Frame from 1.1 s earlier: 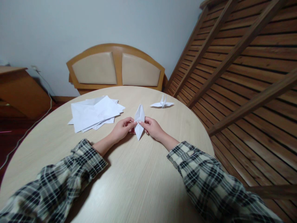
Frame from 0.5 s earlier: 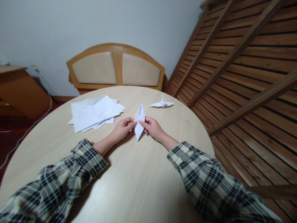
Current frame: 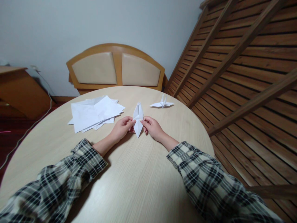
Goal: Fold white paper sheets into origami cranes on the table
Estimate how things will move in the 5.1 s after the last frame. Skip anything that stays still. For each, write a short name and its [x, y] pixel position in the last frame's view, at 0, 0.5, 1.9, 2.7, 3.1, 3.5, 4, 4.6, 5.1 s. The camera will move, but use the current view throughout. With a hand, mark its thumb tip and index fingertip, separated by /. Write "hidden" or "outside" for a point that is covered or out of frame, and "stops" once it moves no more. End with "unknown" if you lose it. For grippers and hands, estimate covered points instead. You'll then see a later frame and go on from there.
left hand: [137, 121]/[134, 123] [134, 120]/[130, 117] [135, 120]/[136, 122] stops
right hand: [139, 120]/[143, 125] [140, 120]/[142, 124] [138, 122]/[135, 120] [140, 121]/[143, 115] [140, 122]/[142, 117] [141, 122]/[142, 117] [140, 122]/[138, 120] [141, 123]/[138, 121] [142, 123]/[139, 123]

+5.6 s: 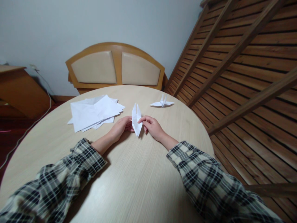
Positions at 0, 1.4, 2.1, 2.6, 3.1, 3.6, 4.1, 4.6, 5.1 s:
white origami paper crane: [136, 120] [137, 121] [137, 123] [136, 124] [137, 125] [139, 123] [142, 130] [143, 134] [145, 136]
left hand: [134, 120]/[137, 121] [138, 123]/[136, 123] [138, 123]/[136, 125] [138, 124]/[136, 126] [139, 124]/[136, 126] [139, 123]/[137, 127] [141, 130]/[138, 133] [136, 120]/[136, 120] [137, 122]/[137, 121]
right hand: [142, 122]/[139, 123] [139, 119]/[141, 123] [138, 121]/[142, 124] [138, 122]/[142, 126] [137, 122]/[138, 125] [139, 119]/[141, 124] [140, 119]/[141, 122] [137, 122]/[137, 126] [136, 126]/[136, 131]

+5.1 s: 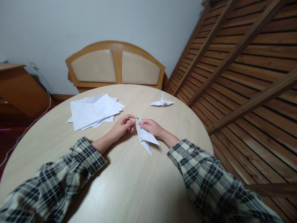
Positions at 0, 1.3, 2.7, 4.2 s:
left hand: [137, 122]/[137, 120] [137, 123]/[135, 123] [138, 122]/[136, 123] [140, 124]/[138, 130]
right hand: [136, 125]/[136, 130] [136, 127]/[140, 130] [137, 123]/[140, 127] [137, 122]/[141, 126]

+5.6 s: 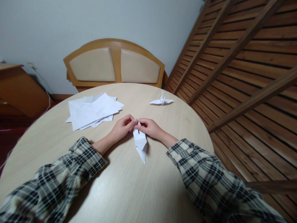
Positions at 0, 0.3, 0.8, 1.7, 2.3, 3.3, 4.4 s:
right hand: [134, 127]/[136, 130] [134, 127]/[138, 130] [134, 127]/[141, 130] [135, 124]/[140, 128] [136, 122]/[139, 126] [137, 122]/[136, 124] [138, 122]/[137, 123]

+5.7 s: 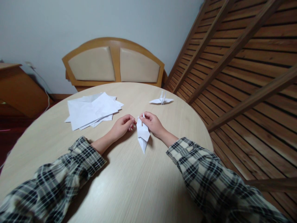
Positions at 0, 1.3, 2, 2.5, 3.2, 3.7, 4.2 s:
white origami paper crane: [143, 132] [144, 129] [136, 119] [135, 117] [129, 114] [135, 117] [138, 119]
left hand: [135, 120]/[135, 123] [140, 125]/[138, 128] [134, 117]/[132, 118] [133, 116]/[131, 114] [129, 115]/[127, 111] [133, 118]/[132, 115] [136, 120]/[135, 117]
right hand: [138, 118]/[140, 119] [140, 115]/[143, 118] [140, 114]/[140, 117] [139, 116]/[138, 116] [141, 113]/[137, 112] [140, 116]/[139, 116] [140, 117]/[150, 103]

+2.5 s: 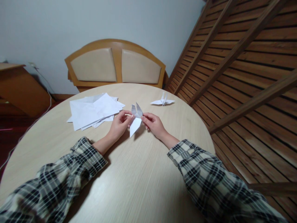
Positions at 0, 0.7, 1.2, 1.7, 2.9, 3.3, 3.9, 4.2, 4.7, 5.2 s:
white origami paper crane: [136, 118] [131, 115] [136, 118] [140, 120] [142, 121] stops
left hand: [135, 117]/[133, 115] [131, 116]/[129, 112] [135, 119]/[134, 117] [138, 121]/[137, 118] [137, 119]/[137, 125] [136, 118]/[135, 126] [137, 119]/[137, 128] [137, 119]/[136, 128] [135, 117]/[135, 126] [136, 116]/[134, 126]
right hand: [140, 117]/[139, 117] [143, 115]/[138, 113] [141, 117]/[140, 117] [141, 118]/[151, 104] [143, 114]/[145, 118] [145, 113]/[144, 123] [149, 110]/[151, 122] [150, 110]/[152, 122] [151, 109]/[154, 121] [152, 109]/[154, 121]

